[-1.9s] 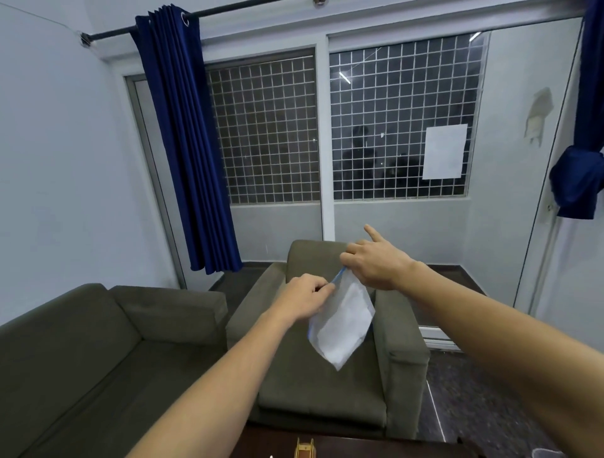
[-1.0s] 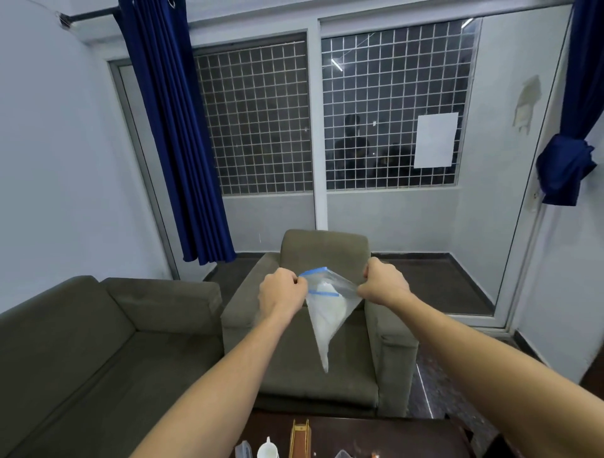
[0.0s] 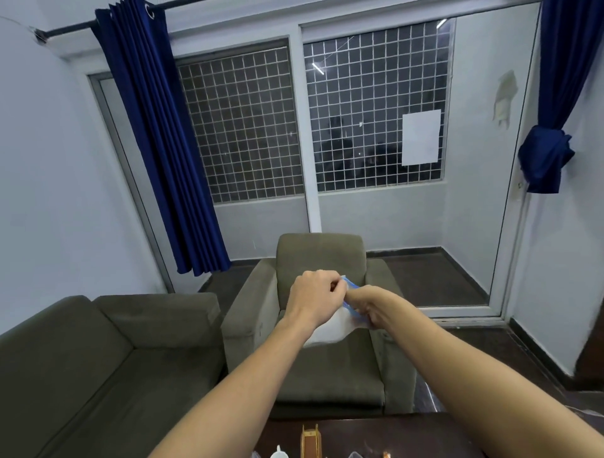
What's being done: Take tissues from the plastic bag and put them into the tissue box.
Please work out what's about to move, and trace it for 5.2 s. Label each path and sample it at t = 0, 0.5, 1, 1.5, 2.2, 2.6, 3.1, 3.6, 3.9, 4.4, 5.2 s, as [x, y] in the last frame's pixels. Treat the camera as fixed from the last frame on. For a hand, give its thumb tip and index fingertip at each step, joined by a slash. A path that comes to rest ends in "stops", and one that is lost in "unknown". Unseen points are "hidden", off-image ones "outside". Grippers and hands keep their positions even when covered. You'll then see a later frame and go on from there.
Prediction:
clear zip bag with blue seal: [337, 324] [324, 311] [322, 283] [324, 299] [353, 314] [401, 341] [455, 444] outside outside stops
white tissues: [333, 328] [320, 315] [319, 283] [320, 299] [368, 299] [452, 306] [466, 352] [466, 435] [455, 439] [370, 369] [279, 336]
left hand: [337, 281]/[334, 296] [328, 281]/[334, 289] [293, 262]/[300, 270] [286, 283]/[292, 288] [308, 314]/[316, 319] [355, 341]/[360, 343] [403, 435]/[410, 438] outside outside [354, 361]/[348, 361] [254, 337]/[259, 337]
right hand: [341, 300]/[344, 312] [328, 293]/[341, 293] [336, 271]/[340, 285] [327, 280]/[327, 282] [392, 293]/[378, 284] [475, 298]/[464, 297] [492, 351]/[482, 344] [488, 433]/[476, 427] [472, 430]/[463, 427] [378, 350]/[373, 354] [300, 329]/[296, 331]

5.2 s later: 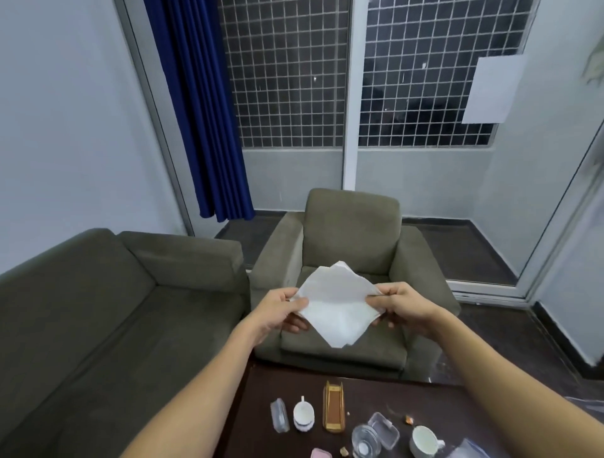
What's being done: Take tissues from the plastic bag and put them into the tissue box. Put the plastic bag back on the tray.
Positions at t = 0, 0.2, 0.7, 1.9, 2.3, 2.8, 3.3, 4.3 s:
white tissues: [338, 304] [343, 314] [339, 315] [324, 380] [326, 391] [333, 402] [335, 401] [353, 391]
left hand: [308, 301]/[312, 301] [308, 303]/[318, 297] [308, 293]/[307, 301] [325, 361]/[322, 358] [329, 374]/[324, 374] [337, 382]/[328, 383] [335, 360]/[330, 375] [369, 397]/[374, 403]
right hand: [365, 301]/[358, 301] [375, 303]/[363, 297] [374, 311]/[362, 306] [330, 406]/[326, 408] [330, 416]/[326, 417] [330, 426]/[327, 429] [334, 428]/[326, 430] [397, 429]/[394, 431]

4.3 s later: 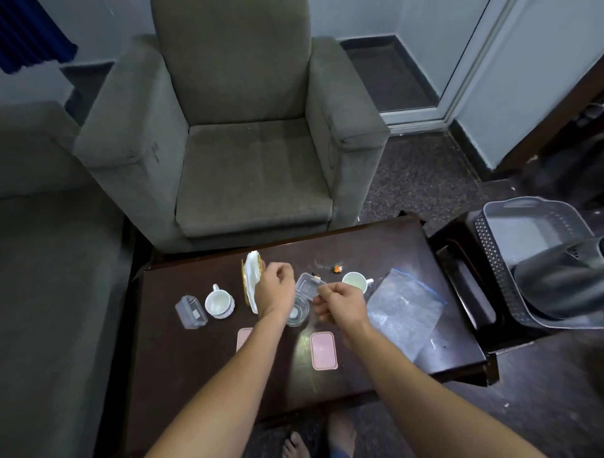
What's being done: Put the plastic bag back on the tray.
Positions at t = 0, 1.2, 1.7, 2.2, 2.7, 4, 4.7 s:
clear zip bag with blue seal: [406, 312] [402, 310] [439, 258] [453, 157] outside outside [555, 188]
left hand: [285, 268]/[292, 273] [377, 328]/[380, 328] [393, 238]/[366, 229] [436, 118]/[445, 110] outside [545, 57]/[547, 60] [520, 167]/[521, 170]
right hand: [322, 293]/[318, 296] [422, 323]/[424, 325] [465, 263]/[472, 251] [534, 155]/[559, 97] outside outside [601, 165]/[598, 170]

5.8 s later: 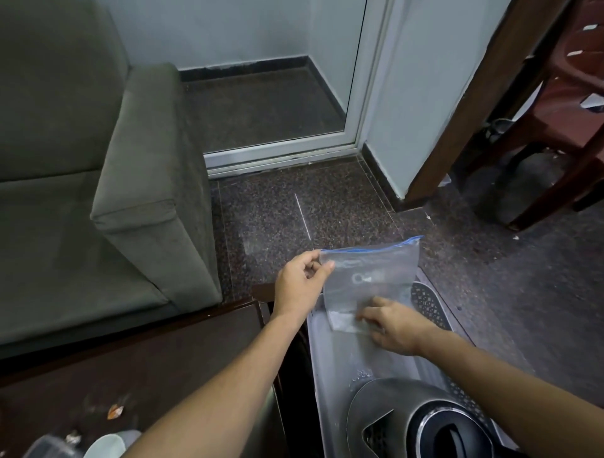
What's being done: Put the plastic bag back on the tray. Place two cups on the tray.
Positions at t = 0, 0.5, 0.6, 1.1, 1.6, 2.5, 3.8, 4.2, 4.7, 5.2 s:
clear zip bag with blue seal: [368, 285] [369, 289] [366, 287] [358, 294] stops
white teacup: hidden hidden hidden outside outside outside outside [71, 381] [278, 333] [340, 331]
cream-white mug: [109, 447] [109, 447] [109, 447] [109, 447] [109, 447] outside [158, 378] [267, 338] [415, 316] [398, 311]
left hand: [330, 262]/[325, 256] [330, 270]/[320, 259] [325, 270]/[309, 254] [215, 302]/[204, 287] outside outside outside [96, 395]/[89, 344] [294, 348]/[283, 299] [344, 344]/[347, 298]
right hand: [375, 330]/[360, 321] [385, 334]/[370, 327] [384, 336]/[369, 326] [360, 346]/[348, 338] outside outside/[36, 436] [69, 455]/[103, 385] [210, 401]/[226, 343] [395, 361]/[392, 305] [400, 338]/[388, 294]

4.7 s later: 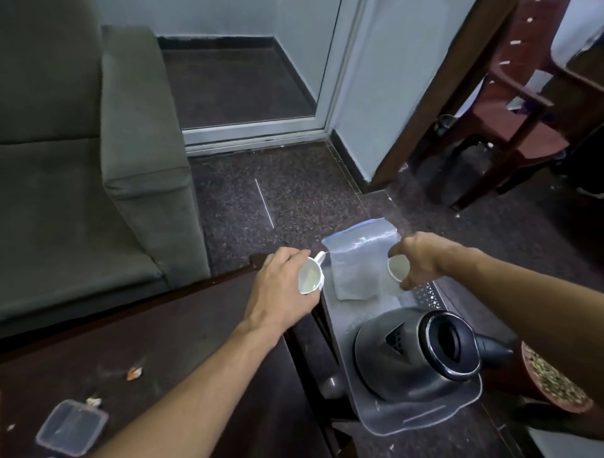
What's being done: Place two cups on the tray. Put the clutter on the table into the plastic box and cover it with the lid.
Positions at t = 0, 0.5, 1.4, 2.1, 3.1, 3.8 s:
white teacup: [309, 276] [354, 274] [392, 289] [405, 296] [316, 366] hidden
cream-white mug: [399, 268] [381, 269] [381, 267] [381, 267] [381, 267] hidden
orange wrapped candy: [134, 373] [134, 373] [134, 373] [134, 373] [134, 373] [109, 387]
left hand: [319, 289]/[305, 252] [355, 286]/[354, 251] [390, 305]/[390, 260] [394, 301]/[393, 288] [17, 395]/[30, 382] [32, 416]/[41, 402]
right hand: [397, 293]/[388, 255] [393, 281]/[380, 250] [414, 294]/[409, 295] [433, 305]/[441, 308] [101, 381]/[102, 388] [104, 405]/[104, 409]

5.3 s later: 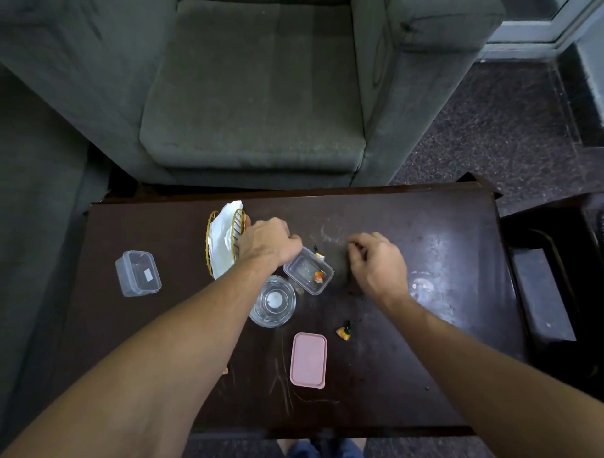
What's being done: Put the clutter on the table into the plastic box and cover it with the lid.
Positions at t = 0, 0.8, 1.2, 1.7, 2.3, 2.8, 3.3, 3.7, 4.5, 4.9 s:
orange and white wrapped candy: [319, 254] [332, 253] [326, 269] [326, 269] [326, 269] [326, 269] [326, 269] hidden hidden hidden
yellow and black wrapped candy: [343, 331] [343, 331] [343, 331] [339, 332] [336, 312] [334, 294] [334, 294] hidden hidden hidden
pink plastic lid: [309, 360] [309, 360] [309, 360] [309, 360] [309, 360] [306, 357] [324, 333] [343, 273] [335, 275] [334, 274]
left hand: [297, 232]/[289, 235] [305, 252]/[303, 257] [319, 256]/[319, 260] [311, 259]/[315, 263] [312, 257]/[315, 263] [313, 262]/[313, 268] [310, 253]/[306, 272] [320, 253]/[318, 266] [322, 256]/[319, 260] [324, 254]/[316, 254]
right hand: [353, 245]/[348, 242] [331, 259]/[330, 247] [341, 285]/[340, 275] [338, 333]/[342, 328] [332, 285]/[341, 284] [283, 374]/[325, 327] [304, 346]/[324, 312] [334, 292]/[360, 283] [330, 297]/[349, 280] [331, 291]/[344, 274]

